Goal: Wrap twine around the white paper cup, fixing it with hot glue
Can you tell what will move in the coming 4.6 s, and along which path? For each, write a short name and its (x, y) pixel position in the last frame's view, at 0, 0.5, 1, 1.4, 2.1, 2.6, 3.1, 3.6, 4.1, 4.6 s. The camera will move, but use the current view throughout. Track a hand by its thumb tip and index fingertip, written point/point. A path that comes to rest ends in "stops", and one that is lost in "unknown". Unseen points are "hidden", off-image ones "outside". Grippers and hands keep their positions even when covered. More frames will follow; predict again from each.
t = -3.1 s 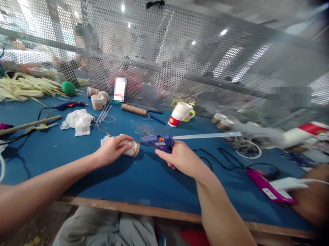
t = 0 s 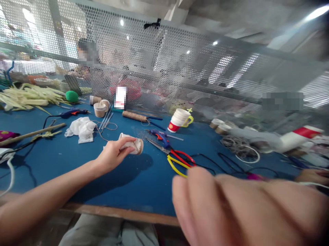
white paper cup: (133, 146) (132, 146) (133, 145) (134, 153) (138, 155) (135, 156) (137, 157) (137, 157) (137, 156) (134, 153)
strand of brown twine: (103, 136) (103, 136) (103, 136) (117, 140) (129, 135) (132, 131) (131, 133) (130, 136) (127, 138) (140, 142)
left hand: (131, 147)/(135, 140) (131, 148)/(135, 141) (132, 150)/(137, 141) (138, 165)/(145, 159) (135, 159)/(143, 147) (136, 153)/(139, 143) (136, 155)/(141, 145) (137, 157)/(142, 147) (136, 155)/(141, 147) (136, 148)/(137, 141)

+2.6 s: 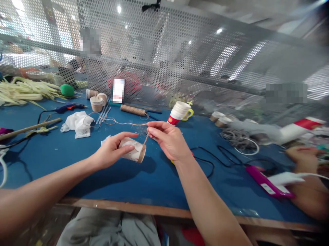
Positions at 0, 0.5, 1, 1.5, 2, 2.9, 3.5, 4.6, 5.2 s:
white paper cup: (133, 150) (134, 151) (135, 151) (135, 150) (131, 147) (126, 140) (125, 139) (131, 142) (131, 146)
strand of brown twine: (130, 124) (129, 126) (128, 130) (126, 132) (138, 136) (136, 139) (134, 138) (139, 136) (101, 134)
left hand: (134, 146)/(137, 137) (134, 149)/(139, 139) (135, 150)/(140, 141) (134, 149)/(139, 141) (133, 142)/(135, 134) (128, 131)/(127, 127) (127, 127)/(127, 124) (131, 139)/(136, 132) (132, 143)/(136, 140)
right hand: (148, 130)/(148, 125) (146, 130)/(146, 126) (143, 134)/(143, 130) (141, 136)/(141, 133) (138, 138)/(138, 135) (137, 137)/(140, 141) (133, 145)/(139, 147) (143, 135)/(142, 136) (158, 117)/(152, 122)

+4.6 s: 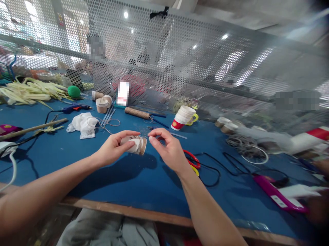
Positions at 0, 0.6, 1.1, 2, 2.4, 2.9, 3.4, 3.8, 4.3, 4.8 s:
white paper cup: (135, 145) (135, 149) (133, 154) stops
blue hot glue gun: (160, 135) (160, 135) (165, 133) (170, 137) (169, 147) (167, 151) (167, 153) (167, 154) (167, 154) (168, 150)
strand of brown twine: (144, 140) (107, 136) stops
left hand: (136, 142)/(140, 135) (136, 147)/(140, 143) (136, 149)/(137, 147) stops
right hand: (147, 139)/(146, 139) (163, 122)/(156, 125) (162, 133)/(163, 133) (162, 147)/(162, 146) (161, 155)/(169, 159) (160, 158)/(167, 164) (161, 159)/(162, 162) (161, 160)/(160, 161) (162, 161)/(160, 161) (161, 155)/(162, 159)

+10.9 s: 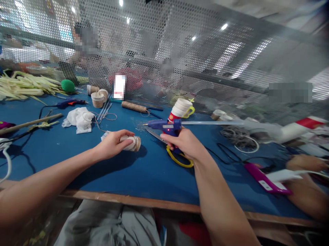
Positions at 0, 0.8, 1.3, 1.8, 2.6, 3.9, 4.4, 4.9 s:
white paper cup: (132, 143) (137, 147) (138, 150) (135, 151) (138, 151) (136, 145) (129, 137) (129, 136)
strand of brown twine: (102, 129) (119, 129) (132, 121) (132, 128) (130, 133) (136, 134) (138, 137) (138, 136)
left hand: (133, 140)/(135, 136) (136, 154)/(144, 146) (137, 152)/(143, 141) (138, 147)/(141, 139) (136, 153)/(142, 147) (135, 148)/(139, 144) (132, 134)/(133, 132) (131, 137)/(133, 132)
right hand: (159, 134)/(167, 138) (139, 129)/(137, 138) (144, 128)/(145, 132) (150, 127)/(149, 123) (144, 132)/(142, 129) (139, 134)/(137, 132) (137, 141)/(141, 138) (137, 140)/(141, 138)

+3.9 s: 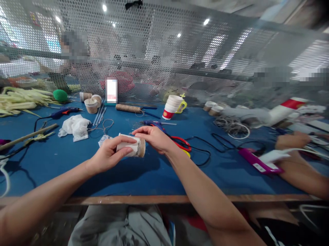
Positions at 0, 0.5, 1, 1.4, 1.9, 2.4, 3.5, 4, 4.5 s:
white paper cup: (132, 146) (126, 139) (125, 137) (127, 136) (128, 137) (130, 142) (129, 145) (127, 139) (126, 143)
blue hot glue gun: (154, 124) (154, 124) (154, 124) (154, 124) (154, 124) (154, 124) (156, 123) (160, 123) (152, 134)
strand of brown twine: (132, 135) (134, 137) (134, 136) (137, 132) (137, 134) (130, 131) (105, 127) stops
left hand: (131, 148)/(136, 144) (127, 136)/(129, 133) (127, 139)/(129, 133) (127, 140)/(131, 134) (128, 138)/(129, 126) (130, 140)/(134, 133) (130, 141)/(134, 140) (126, 136)/(131, 134) (127, 137)/(130, 138)
right hand: (135, 134)/(132, 133) (133, 141)/(137, 138) (133, 141)/(137, 138) (141, 129)/(141, 131) (137, 135)/(140, 137) (137, 127)/(131, 133) (155, 125)/(156, 124) (153, 134)/(156, 136) (149, 143)/(160, 150)

